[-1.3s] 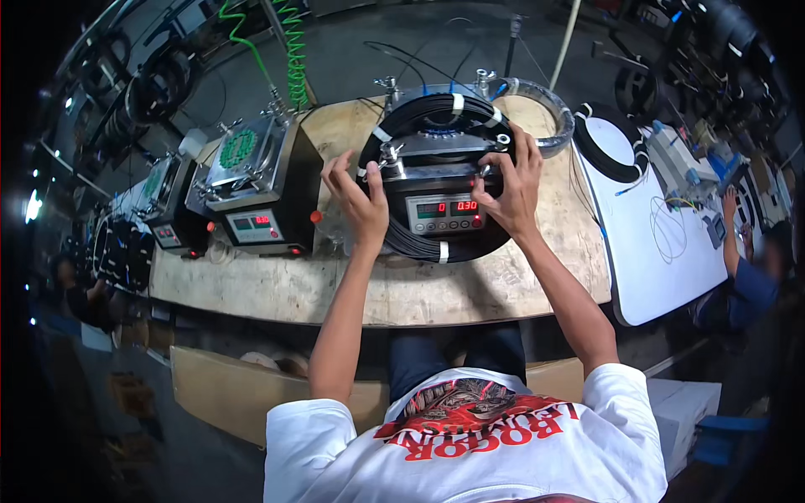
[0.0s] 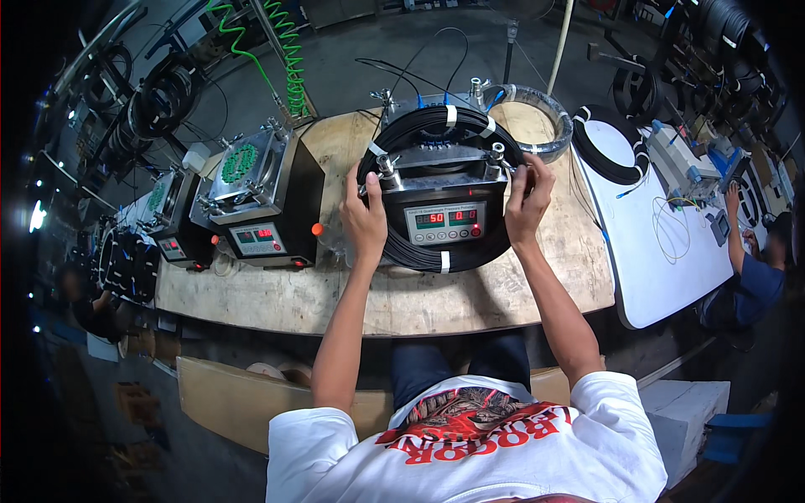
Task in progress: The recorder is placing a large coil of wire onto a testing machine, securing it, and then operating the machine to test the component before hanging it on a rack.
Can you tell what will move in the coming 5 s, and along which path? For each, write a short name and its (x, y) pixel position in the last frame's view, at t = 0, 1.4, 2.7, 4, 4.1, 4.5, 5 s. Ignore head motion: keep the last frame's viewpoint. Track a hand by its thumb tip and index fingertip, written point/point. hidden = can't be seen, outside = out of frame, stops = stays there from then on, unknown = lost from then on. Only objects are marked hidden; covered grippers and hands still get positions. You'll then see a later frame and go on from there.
left hand: (373, 175)/(362, 163) (374, 176)/(363, 163) (379, 189)/(363, 167) (354, 186)/(353, 189) (338, 159)/(345, 163) (375, 88)/(385, 103) (369, 112)/(383, 113)
right hand: (517, 171)/(527, 156) (513, 169)/(526, 154) (532, 179)/(530, 163) (527, 156)/(534, 163) (532, 125)/(528, 137) (484, 77)/(482, 86) (491, 72)/(486, 73)

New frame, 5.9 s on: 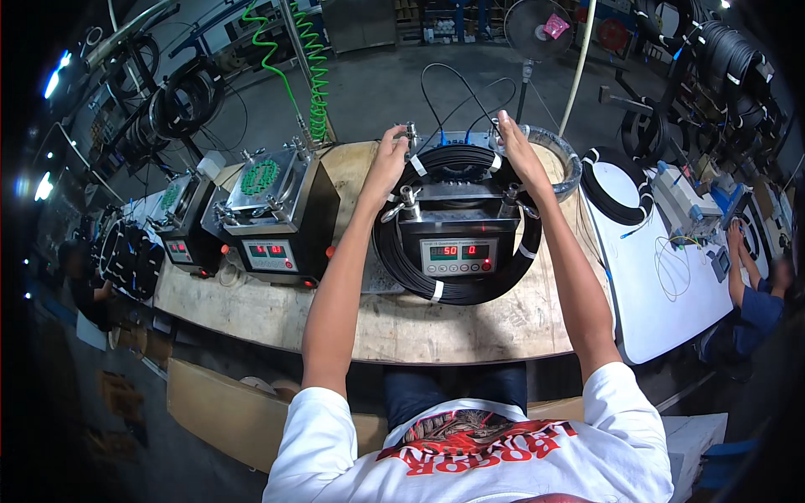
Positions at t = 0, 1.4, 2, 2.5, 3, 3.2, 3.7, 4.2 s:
left hand: (403, 139)/(404, 131) (414, 131)/(414, 115) (419, 134)/(413, 118) (409, 124)/(409, 117) (405, 119)/(405, 117) (405, 119)/(404, 117) (402, 118)/(405, 119) (411, 119)/(408, 118)

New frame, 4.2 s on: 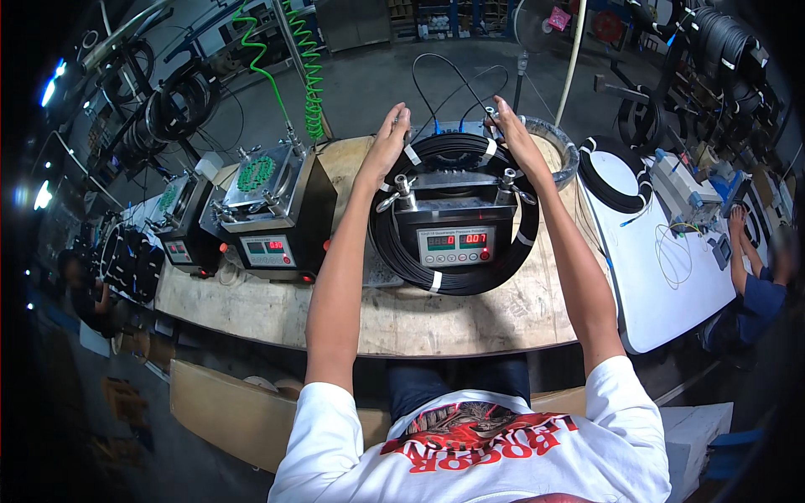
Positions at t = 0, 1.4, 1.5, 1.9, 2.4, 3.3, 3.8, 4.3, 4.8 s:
left hand: (405, 109)/(403, 108) (410, 117)/(415, 119) (407, 116)/(412, 117) (404, 114)/(411, 119) (409, 119)/(417, 120) (403, 116)/(412, 118) (403, 113)/(407, 112) (401, 113)/(405, 119) (400, 109)/(408, 122)

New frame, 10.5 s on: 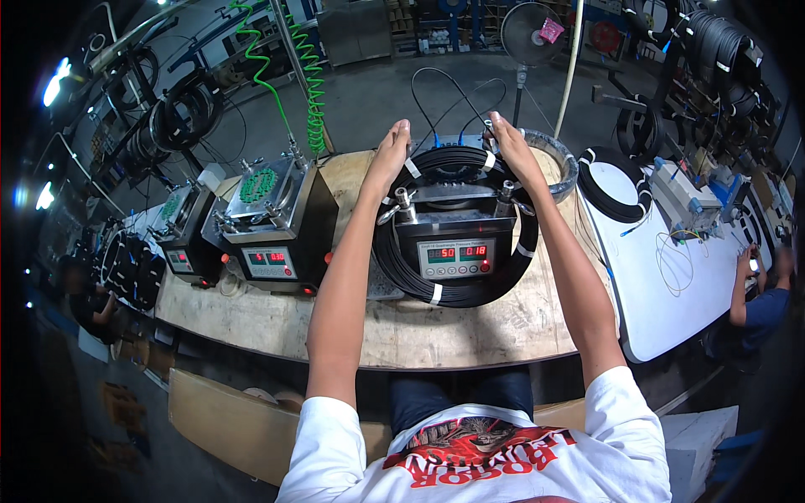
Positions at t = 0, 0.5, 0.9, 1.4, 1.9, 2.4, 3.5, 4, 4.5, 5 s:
left hand: (407, 120)/(409, 126) (409, 119)/(412, 127) (409, 120)/(411, 129) (406, 118)/(410, 141) (407, 118)/(410, 143) (406, 119)/(411, 144) (403, 118)/(412, 143) (403, 117)/(411, 143) (405, 118)/(408, 128) (399, 116)/(404, 128)

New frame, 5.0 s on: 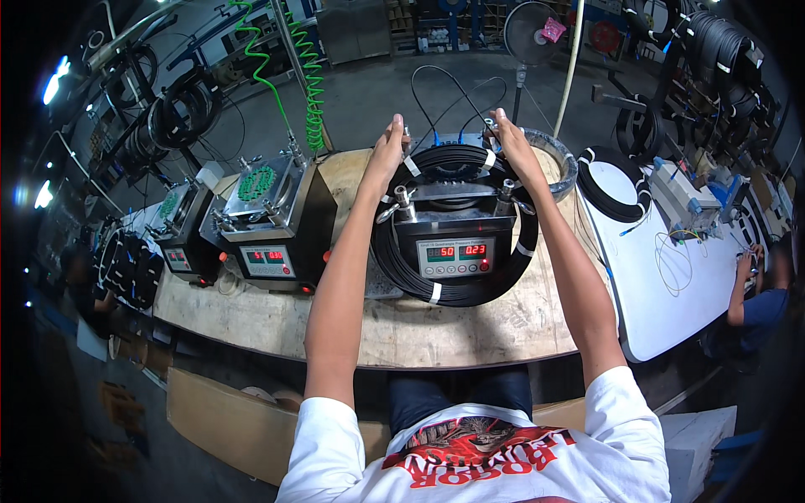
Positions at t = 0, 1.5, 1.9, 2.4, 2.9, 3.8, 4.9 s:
left hand: (399, 114)/(403, 126) (403, 116)/(409, 131) (404, 116)/(408, 127) (404, 118)/(410, 136) (405, 118)/(408, 141) (408, 117)/(410, 143) (409, 117)/(412, 131)

